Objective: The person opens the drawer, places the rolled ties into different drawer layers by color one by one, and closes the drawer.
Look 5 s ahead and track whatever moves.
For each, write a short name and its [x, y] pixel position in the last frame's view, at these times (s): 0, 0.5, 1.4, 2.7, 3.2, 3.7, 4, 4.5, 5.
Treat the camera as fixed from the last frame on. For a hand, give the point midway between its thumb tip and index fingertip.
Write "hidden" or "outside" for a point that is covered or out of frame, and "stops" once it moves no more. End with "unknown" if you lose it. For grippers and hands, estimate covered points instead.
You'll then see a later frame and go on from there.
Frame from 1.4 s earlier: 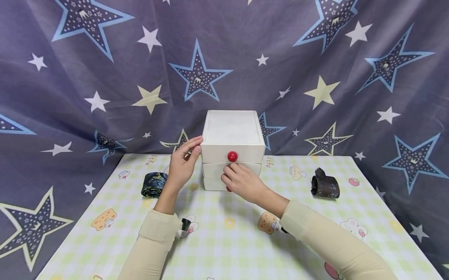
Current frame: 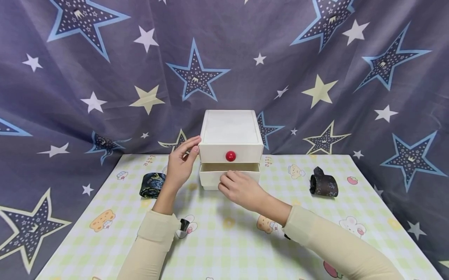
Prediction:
white drawer with red knob: [229, 177] [230, 179] [230, 186] [230, 192] stops
right hand: [219, 184] [220, 188] [220, 196] [220, 208] [220, 210] [219, 211] [222, 209] [240, 193] [272, 176]

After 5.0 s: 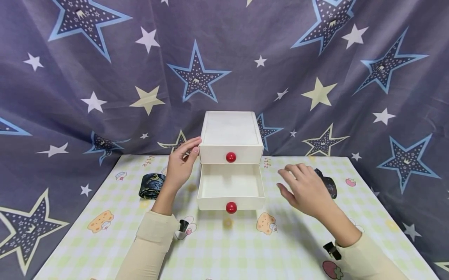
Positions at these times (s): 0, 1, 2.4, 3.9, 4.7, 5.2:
rolled dark brown tie: [326, 185] [319, 184] [317, 184] [309, 153] [278, 151] [257, 161]
right hand: [272, 177] [302, 178] [305, 184] [297, 154] [269, 150] [251, 160]

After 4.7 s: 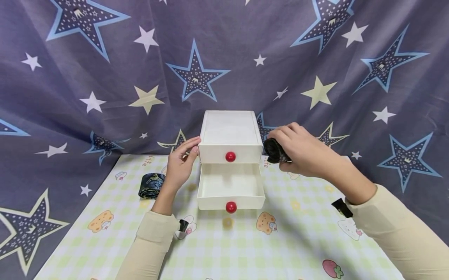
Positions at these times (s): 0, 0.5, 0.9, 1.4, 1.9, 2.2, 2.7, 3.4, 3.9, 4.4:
rolled dark brown tie: [277, 151] [256, 161] [245, 170] [241, 176] [238, 180] stops
right hand: [269, 149] [250, 160] [240, 169] [234, 175] [230, 180] [230, 182] [230, 184] [235, 184] [233, 182] [232, 181]

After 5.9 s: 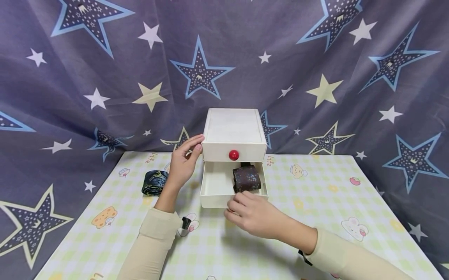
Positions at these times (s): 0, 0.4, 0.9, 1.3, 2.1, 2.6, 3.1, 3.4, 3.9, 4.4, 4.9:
white drawer with red knob: [234, 191] [233, 191] [234, 191] [234, 190] [234, 185] [233, 182] [233, 179] [233, 178] [233, 175] [233, 172] [233, 171]
right hand: [223, 210] [223, 210] [225, 207] [225, 205] [224, 196] [223, 192] [223, 188] [223, 185] [224, 181] [224, 177] [224, 176]

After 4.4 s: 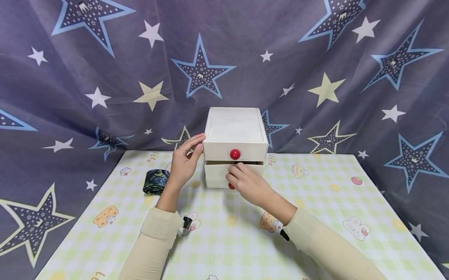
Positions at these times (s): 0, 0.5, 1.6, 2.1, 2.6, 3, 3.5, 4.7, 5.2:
right hand: [225, 176] [225, 175] [225, 172] [226, 174] [228, 171] [236, 160] [256, 138] [259, 145] [259, 145]

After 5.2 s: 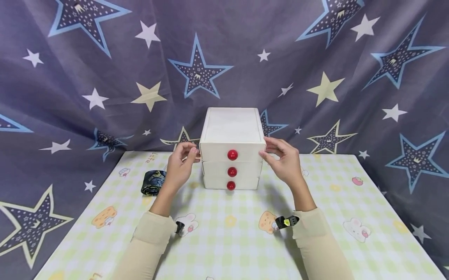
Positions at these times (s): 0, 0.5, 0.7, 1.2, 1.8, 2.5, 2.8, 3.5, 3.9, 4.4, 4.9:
left hand: [192, 146] [200, 175] [205, 184] [217, 194] [227, 191] [228, 188] [229, 188] [230, 189] [230, 189] [231, 191] [231, 193]

